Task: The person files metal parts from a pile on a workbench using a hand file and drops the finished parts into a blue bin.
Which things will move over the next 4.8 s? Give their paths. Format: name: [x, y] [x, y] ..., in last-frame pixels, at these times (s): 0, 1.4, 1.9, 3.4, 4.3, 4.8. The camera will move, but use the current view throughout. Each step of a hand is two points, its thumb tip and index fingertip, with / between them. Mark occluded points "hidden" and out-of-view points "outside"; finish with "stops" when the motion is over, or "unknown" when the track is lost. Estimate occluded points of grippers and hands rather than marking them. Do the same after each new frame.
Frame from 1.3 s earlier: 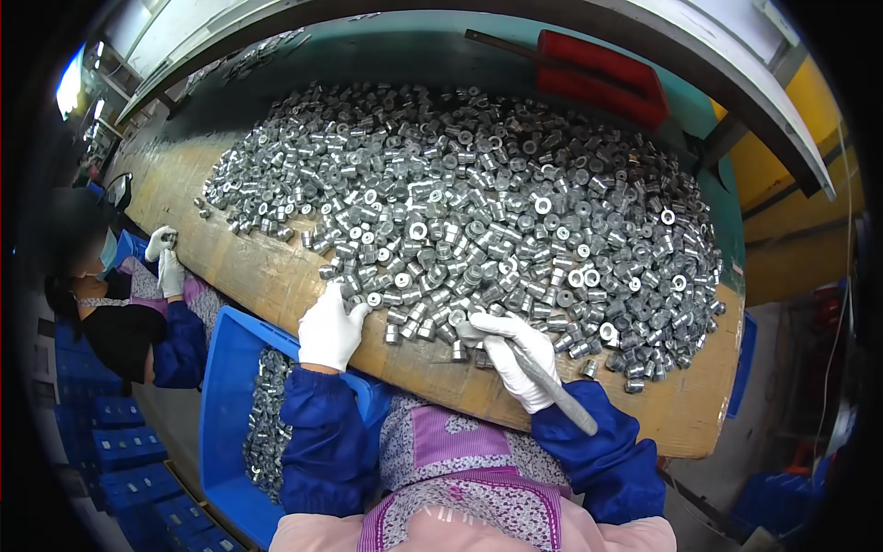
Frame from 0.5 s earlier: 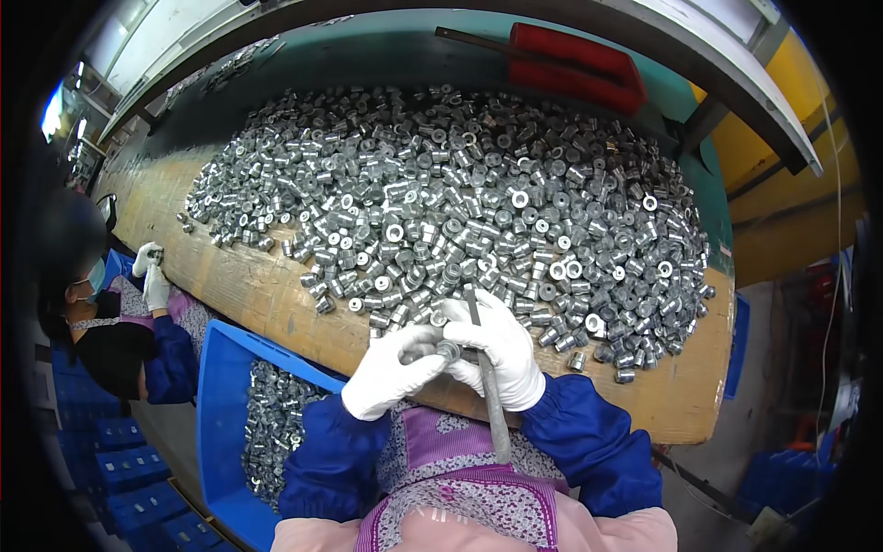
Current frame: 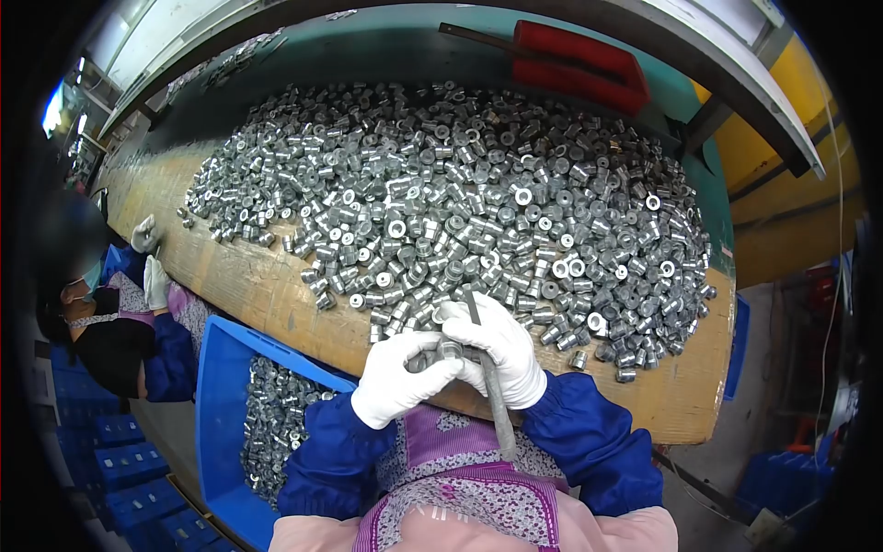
small metal fitting: hidden hidden hidden [450, 348] [447, 329] hidden
left hand: [457, 366]/[452, 343] [277, 363]/[262, 358] [334, 303]/[305, 277] [407, 323]/[451, 350] [414, 310]/[431, 310] [423, 280]/[399, 278]
right hand: [445, 366]/[451, 327] [445, 352]/[438, 326] [441, 358]/[433, 333] [444, 363]/[441, 322] [450, 349]/[449, 318] [457, 347]/[452, 320]

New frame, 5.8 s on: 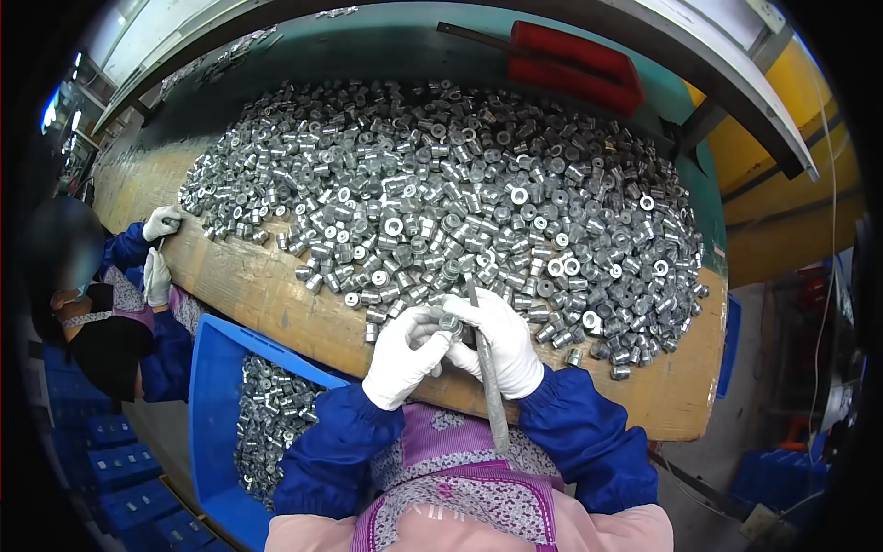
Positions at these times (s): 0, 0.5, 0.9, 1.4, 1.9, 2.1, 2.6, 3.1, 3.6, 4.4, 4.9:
metal hand file: [487, 366] [486, 364] [489, 366] [487, 367] [483, 363] [483, 364] [519, 366] [513, 371] [511, 373] [541, 346] [524, 354]
small metal fitting: [448, 324] [448, 332] [452, 335] [453, 342] [449, 331] [451, 332] [442, 319] [431, 326] [428, 326] [411, 335] hidden
left hand: [446, 330]/[443, 314] [449, 336]/[427, 291] [445, 344]/[416, 287] [461, 354]/[431, 293] [450, 341]/[448, 315] [454, 338]/[448, 309] [441, 321]/[447, 299] [439, 338]/[438, 303] [434, 332]/[439, 307] [394, 295]/[418, 307] [448, 359]/[430, 344]
right hand: [451, 341]/[452, 305] [453, 338]/[454, 301] [450, 344]/[451, 310] [447, 353]/[457, 319] [449, 347]/[460, 314] [449, 347]/[452, 309] [469, 346]/[460, 307] [469, 360]/[463, 336] [463, 346]/[459, 339] [500, 299]/[503, 276] [490, 305]/[485, 288]

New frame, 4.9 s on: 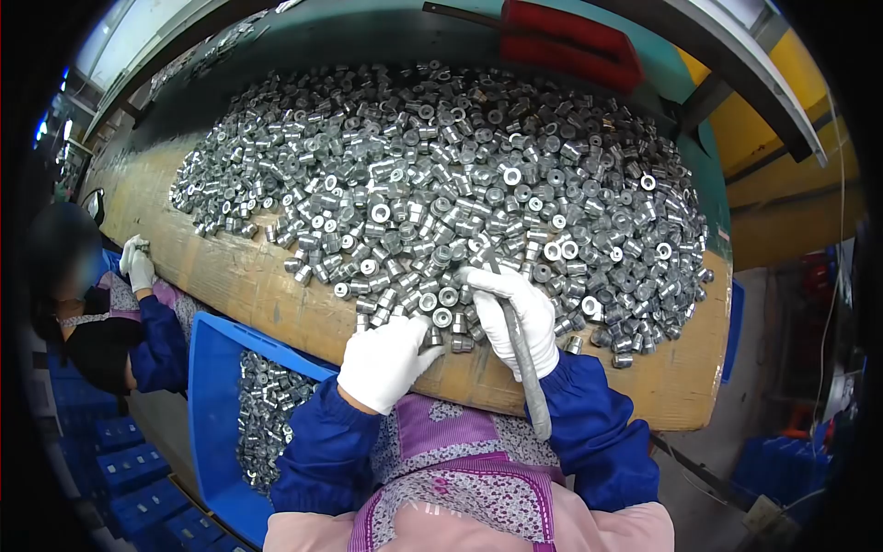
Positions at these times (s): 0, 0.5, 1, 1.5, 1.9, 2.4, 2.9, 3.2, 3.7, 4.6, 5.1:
metal hand file: [519, 345] [504, 370] [495, 360] [485, 362] [496, 362] [484, 371] [495, 365] [526, 360] [503, 371] [517, 368] [490, 397]
small metal fitting: [462, 277] [468, 319] [451, 321] [445, 340] [454, 329] [447, 334] [440, 339] [441, 321] [415, 318] [419, 326] [421, 328]
left hand: [440, 350]/[422, 335] [432, 333]/[424, 309] [435, 331]/[434, 302] [459, 354]/[447, 326] [462, 365]/[455, 327] [441, 335]/[452, 343] [431, 328]/[452, 333] [417, 317]/[439, 307] [421, 326]/[430, 297] [421, 324]/[436, 307] [427, 334]/[433, 308]
right hand: [482, 293]/[475, 276] [447, 335]/[450, 306] [450, 331]/[453, 296] [448, 345]/[440, 311] [444, 341]/[448, 306] [437, 354]/[430, 320] [445, 351]/[432, 320] [470, 332]/[463, 303] [455, 344]/[449, 330] [465, 341]/[458, 328] [446, 376]/[440, 341]

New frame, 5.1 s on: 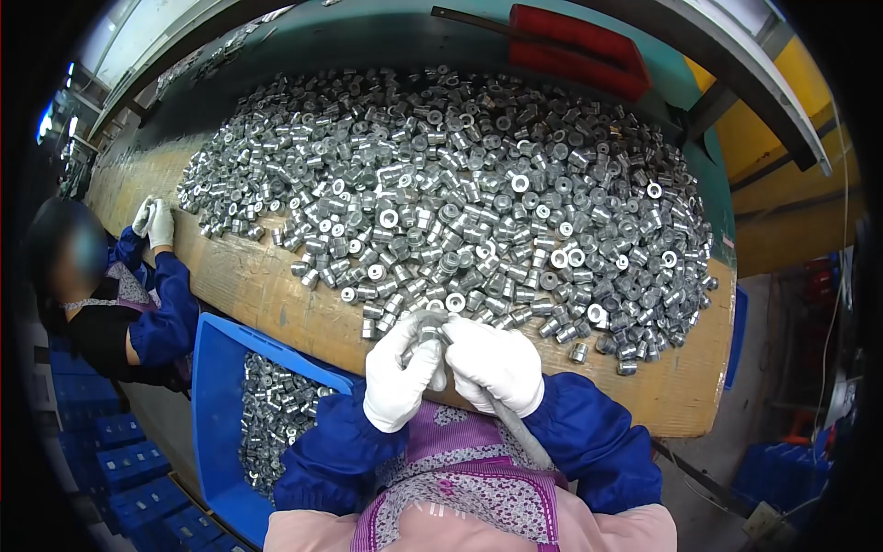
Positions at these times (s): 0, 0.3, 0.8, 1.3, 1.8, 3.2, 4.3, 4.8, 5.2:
metal hand file: [497, 403] [517, 373] [529, 370] [533, 354] [532, 355] [553, 356] [491, 368] [494, 373] [506, 323]
left hand: [435, 341]/[441, 315] [435, 343]/[438, 315] [429, 336]/[438, 311] [435, 342]/[439, 313] [432, 341]/[437, 310] [460, 270]/[448, 244] [463, 363]/[418, 289] [455, 356]/[423, 289] [412, 305]/[430, 297]
right hand: [453, 382]/[447, 347] [461, 354]/[453, 333] [474, 348]/[461, 331] [477, 345]/[463, 331] [476, 344]/[462, 326] [519, 293]/[496, 282] [447, 351]/[455, 314] [445, 356]/[447, 319] [496, 292]/[508, 273]

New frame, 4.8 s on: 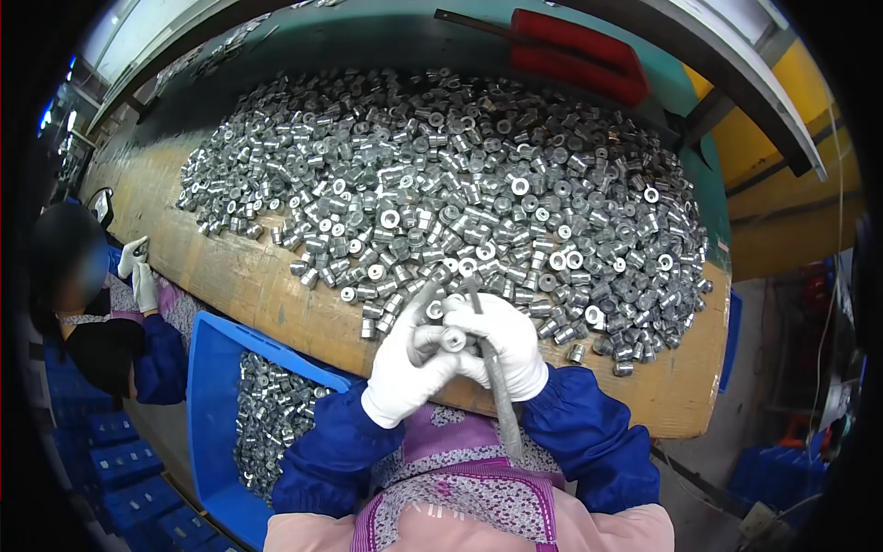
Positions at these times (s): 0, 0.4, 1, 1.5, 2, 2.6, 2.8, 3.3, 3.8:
metal hand file: [495, 373] [506, 323] [495, 355] [485, 355] [496, 363] [492, 370] [505, 330] [498, 335] [493, 356]
handful of metal fittings: hidden hidden hidden hidden hidden hidden [405, 336] [425, 357] [423, 345]
left hand: [457, 355]/[424, 289] [413, 305]/[432, 298] [436, 314]/[456, 326] [454, 344]/[434, 286] [432, 328]/[430, 286] [425, 314]/[435, 289] [386, 293]/[416, 295] [432, 309]/[458, 321] [452, 344]/[452, 331]
right hand: [447, 356]/[449, 318] [496, 293]/[509, 274] [455, 346]/[471, 321] [453, 350]/[448, 311] [449, 346]/[454, 310] [448, 350]/[448, 315] [487, 302]/[483, 286] [469, 312]/[483, 298] [457, 344]/[462, 312]

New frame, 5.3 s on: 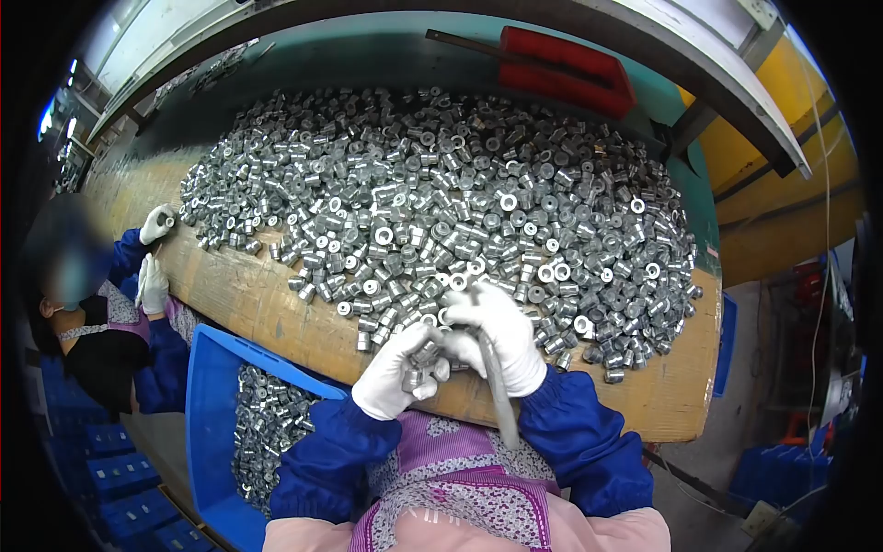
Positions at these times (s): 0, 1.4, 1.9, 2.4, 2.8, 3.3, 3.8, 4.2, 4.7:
metal hand file: [493, 366] [492, 372] [475, 374] [489, 374] [495, 373] [494, 371] [481, 376] stops
handful of metal fittings: [418, 367] [429, 363] [419, 344] [416, 361] [412, 361] [412, 363] [419, 359] hidden hidden
small metal fitting: hidden hidden hidden [457, 340] [459, 336] [461, 342] [452, 346] [444, 347] [439, 344]
left hand: [422, 325]/[440, 339] [427, 331]/[438, 311] [445, 351]/[426, 295] [454, 366]/[423, 300] [445, 366]/[423, 304] [449, 369]/[422, 304] [459, 365]/[425, 301] [439, 349]/[437, 312] [430, 336]/[442, 318]
right hand: [451, 340]/[457, 312] [449, 349]/[451, 319] [444, 346]/[439, 319] [449, 359]/[447, 324] [446, 358]/[445, 323] [448, 355]/[444, 318] [445, 359]/[441, 321] stops

